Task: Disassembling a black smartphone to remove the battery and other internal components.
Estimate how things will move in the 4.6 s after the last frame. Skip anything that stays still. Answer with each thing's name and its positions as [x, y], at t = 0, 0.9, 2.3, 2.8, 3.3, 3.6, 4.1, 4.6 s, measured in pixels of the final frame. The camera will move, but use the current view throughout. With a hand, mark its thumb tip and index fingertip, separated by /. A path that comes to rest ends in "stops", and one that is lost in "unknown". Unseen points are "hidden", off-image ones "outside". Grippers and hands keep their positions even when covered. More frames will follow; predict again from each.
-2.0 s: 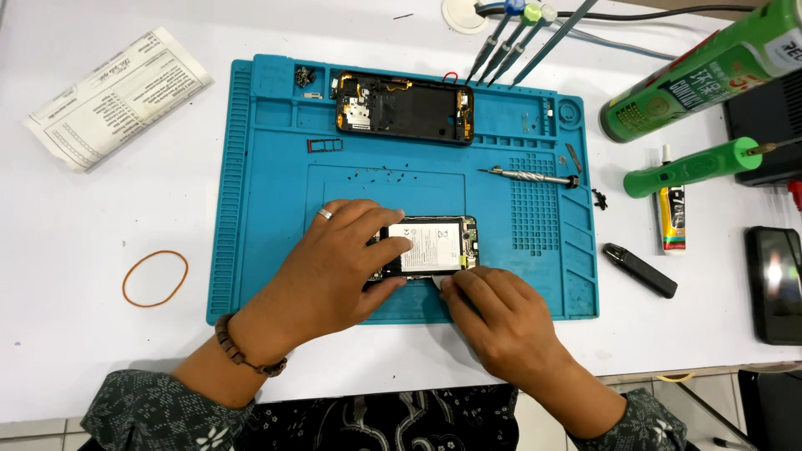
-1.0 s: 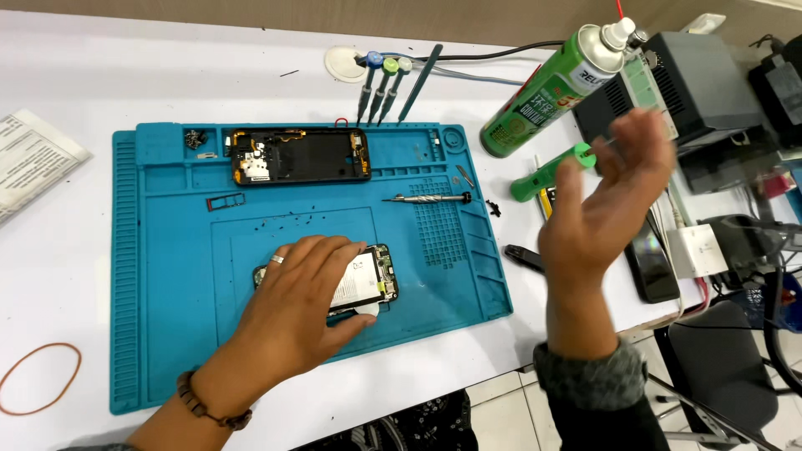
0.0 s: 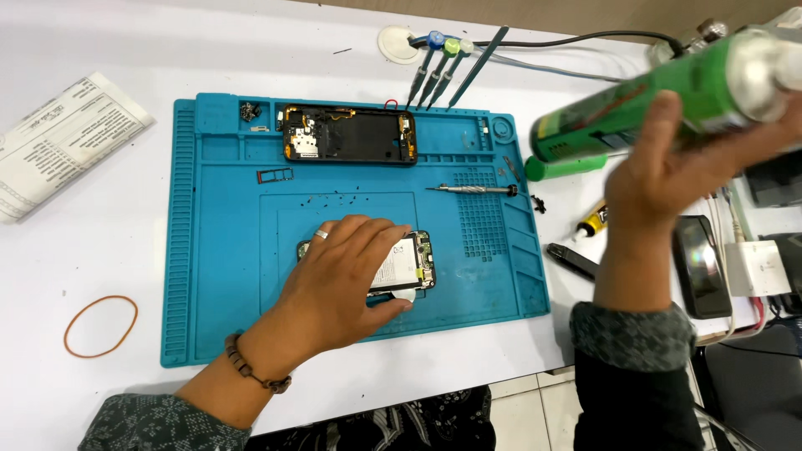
green contact cleaner spray can: [658, 103] [462, 386] [450, 387] [523, 349] [623, 66] [606, 65] [599, 76] [599, 76]
right hand: [665, 74]/outside [432, 371]/[447, 300] [418, 365]/[428, 292] [491, 344]/[522, 257] [656, 15]/outside [626, 22]/[719, 15] [601, 131]/[642, 127] [421, 313]/[414, 292]

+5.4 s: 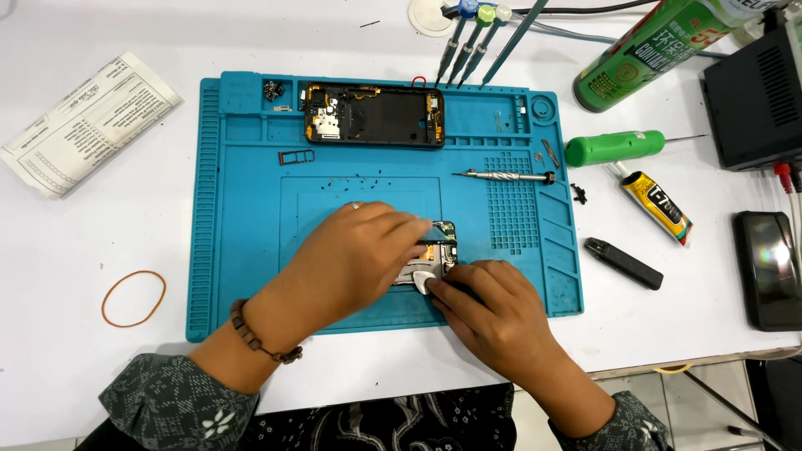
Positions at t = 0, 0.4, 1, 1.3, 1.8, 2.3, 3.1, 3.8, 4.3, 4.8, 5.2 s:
green rotary glue-removal tool: [614, 148] [614, 148] [614, 148] [614, 148] [614, 148] [614, 148] [614, 148] [614, 148] [605, 149] [594, 154] [596, 158]
white and silver phone battery: [420, 236] [421, 221] [405, 201] [403, 203] [405, 217] [407, 226] [421, 229] [370, 189] [258, 219] [236, 248] [242, 252]
white triangular pry pick: [424, 281] [423, 282] [469, 181] [461, 183] [450, 185] stops
left hand: [417, 250]/[420, 240] [407, 222]/[412, 222] [384, 204]/[404, 195] [385, 195]/[405, 195] [387, 216]/[413, 198] [399, 227]/[420, 222] [397, 212]/[401, 233] [352, 176]/[369, 182] [250, 193]/[263, 163] [236, 241]/[207, 189] [239, 251]/[207, 194]
right hand: [434, 296]/[432, 283] [435, 291]/[432, 283] [480, 179]/[480, 177] [471, 183]/[461, 159] [434, 229]/[424, 225] [438, 214]/[429, 215] [429, 214]/[434, 230] [441, 201]/[415, 196] [604, 139]/[618, 114] [586, 121]/[624, 140] [596, 132]/[619, 146]

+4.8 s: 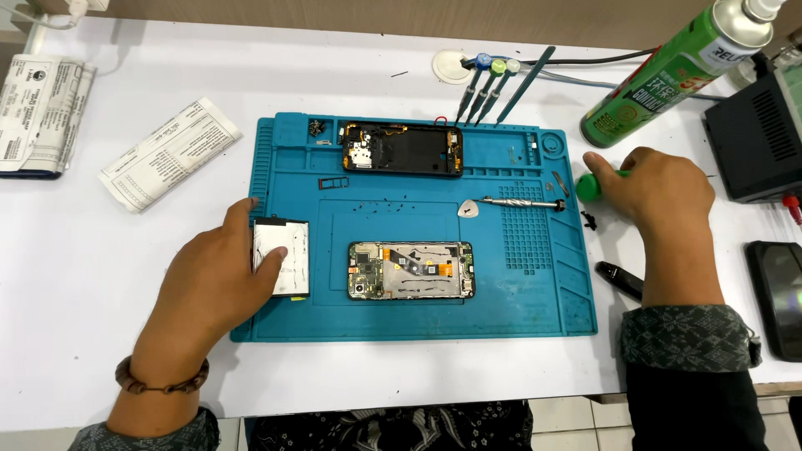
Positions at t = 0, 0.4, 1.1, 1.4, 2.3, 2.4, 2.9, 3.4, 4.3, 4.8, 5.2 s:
green rotary glue-removal tool: [601, 184] [604, 188] [708, 250] [593, 305] [497, 302] [506, 314] [529, 318] [525, 318] [508, 316] [500, 316] [499, 316]
opened smartphone body with circuit boards: [411, 271] [411, 271] [411, 270] [412, 268] [365, 270] stops
left hand: [280, 252]/[258, 208] [281, 261]/[258, 212] [387, 302]/[392, 261] [391, 296]/[399, 242] [386, 287]/[377, 261] [380, 289]/[368, 257] [382, 294]/[369, 262] [384, 296]/[367, 268] [384, 296]/[369, 260] [386, 294]/[372, 261] [384, 292]/[377, 266]
right hand: [591, 154]/[629, 171] [601, 164]/[625, 177] [691, 271]/[719, 233] [602, 347]/[617, 272] [507, 306]/[476, 285] [511, 319]/[490, 293] [524, 335]/[511, 292] [519, 336]/[509, 295] [504, 332]/[495, 291] [493, 332]/[489, 293] [491, 331]/[485, 293]

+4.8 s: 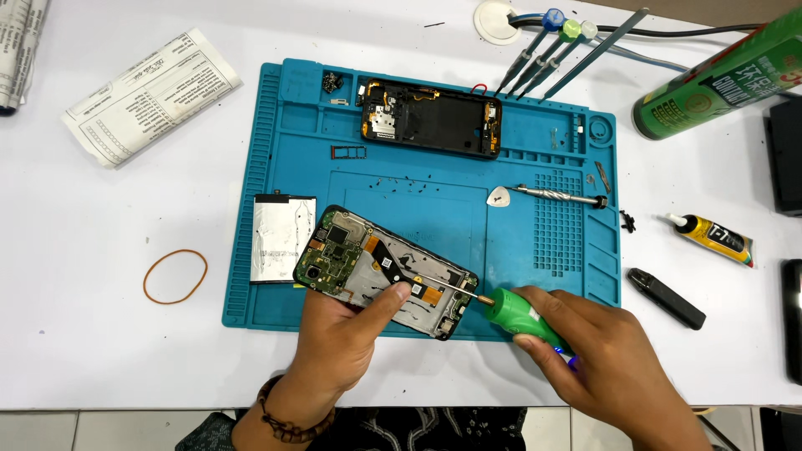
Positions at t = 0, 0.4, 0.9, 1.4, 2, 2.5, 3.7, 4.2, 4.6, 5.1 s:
green rotary glue-removal tool: [529, 322] [528, 322] [524, 317] [520, 318] [520, 326] [518, 323] [508, 316] [520, 316] [558, 322] [537, 255]
opened smartphone body with circuit boards: [386, 272] [385, 270] [385, 268] [383, 266] [385, 268] [386, 266] [384, 263] [384, 264] [375, 260] [413, 288]
left hand: [405, 288]/[391, 248] [403, 285]/[395, 253] [403, 283]/[393, 247] [401, 282]/[390, 246] [404, 284]/[395, 248] [403, 283]/[394, 247] [402, 281]/[400, 254] [403, 281]/[399, 253] [392, 277]/[373, 228] [355, 368]/[377, 278]
right hand: [519, 340]/[519, 295] [518, 339]/[516, 296] [517, 334]/[517, 290] [513, 335]/[515, 291] [513, 341]/[514, 299] [508, 338]/[510, 295] [499, 332]/[504, 287] [514, 334]/[518, 289] [540, 339]/[535, 294] [500, 272]/[510, 232]

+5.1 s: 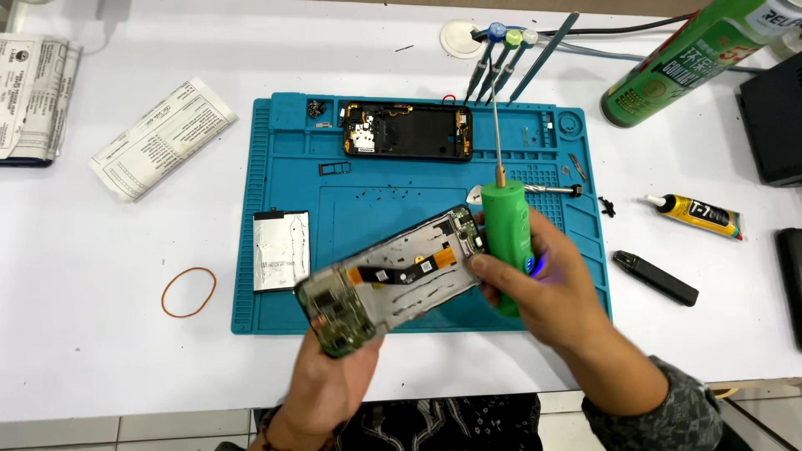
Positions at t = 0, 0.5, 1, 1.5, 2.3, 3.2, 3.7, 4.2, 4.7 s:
green rotary glue-removal tool: [506, 241] [499, 227] [499, 314] [495, 306] [483, 301] [479, 295] [477, 295] [473, 292] [470, 292]
opened smartphone body with circuit boards: [391, 279] [405, 288] [359, 261] [358, 263] [361, 266] [364, 268] [367, 272] [371, 278] [372, 278]
left hand: [337, 349]/[357, 273] [402, 291]/[408, 257] [351, 270]/[338, 233] [351, 271]/[340, 238] [355, 275]/[345, 238] [359, 275]/[352, 243] [362, 275]/[360, 246] [366, 280]/[364, 245] [368, 281]/[367, 248]
right hand: [473, 259]/[481, 223] [479, 254]/[479, 210] [490, 333]/[486, 285] [485, 324]/[481, 282] [474, 320]/[472, 278] [473, 313]/[471, 271] [473, 313]/[471, 270] [470, 310]/[466, 269] [465, 310]/[463, 268]

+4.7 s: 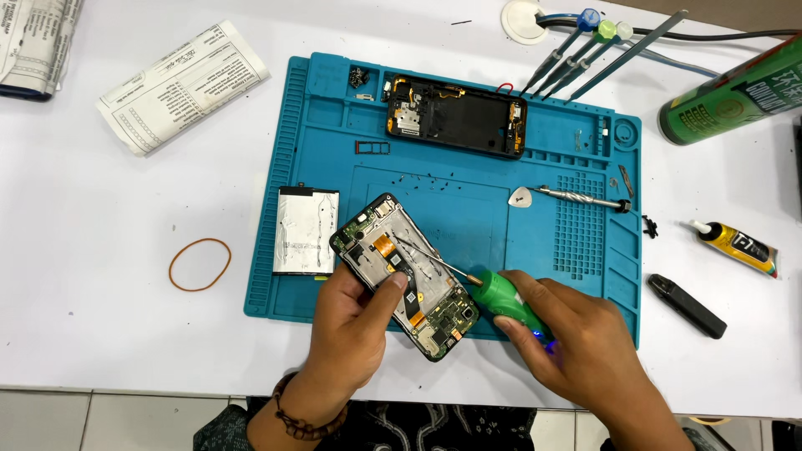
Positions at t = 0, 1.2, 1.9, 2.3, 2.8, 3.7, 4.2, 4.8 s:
green rotary glue-removal tool: [508, 303] [525, 313] [522, 315] [515, 310] [509, 311] [507, 304] [508, 304] [518, 321]
opened smartphone body with circuit boards: [405, 276] [383, 258] [384, 260] [385, 262] [385, 262] [389, 264] [392, 266] [383, 260]
left hand: [402, 278]/[402, 241] [381, 269]/[370, 228] [381, 272]/[370, 230] [382, 271]/[369, 228] [384, 271]/[372, 228] [386, 273]/[376, 232] [391, 274]/[386, 238] [381, 269]/[373, 235]
right hand: [500, 322]/[503, 277] [514, 332]/[513, 286] [514, 332]/[515, 289] [507, 326]/[509, 282] [501, 328]/[503, 283] [502, 323]/[504, 278] [502, 322]/[504, 279] [508, 338]/[508, 295]

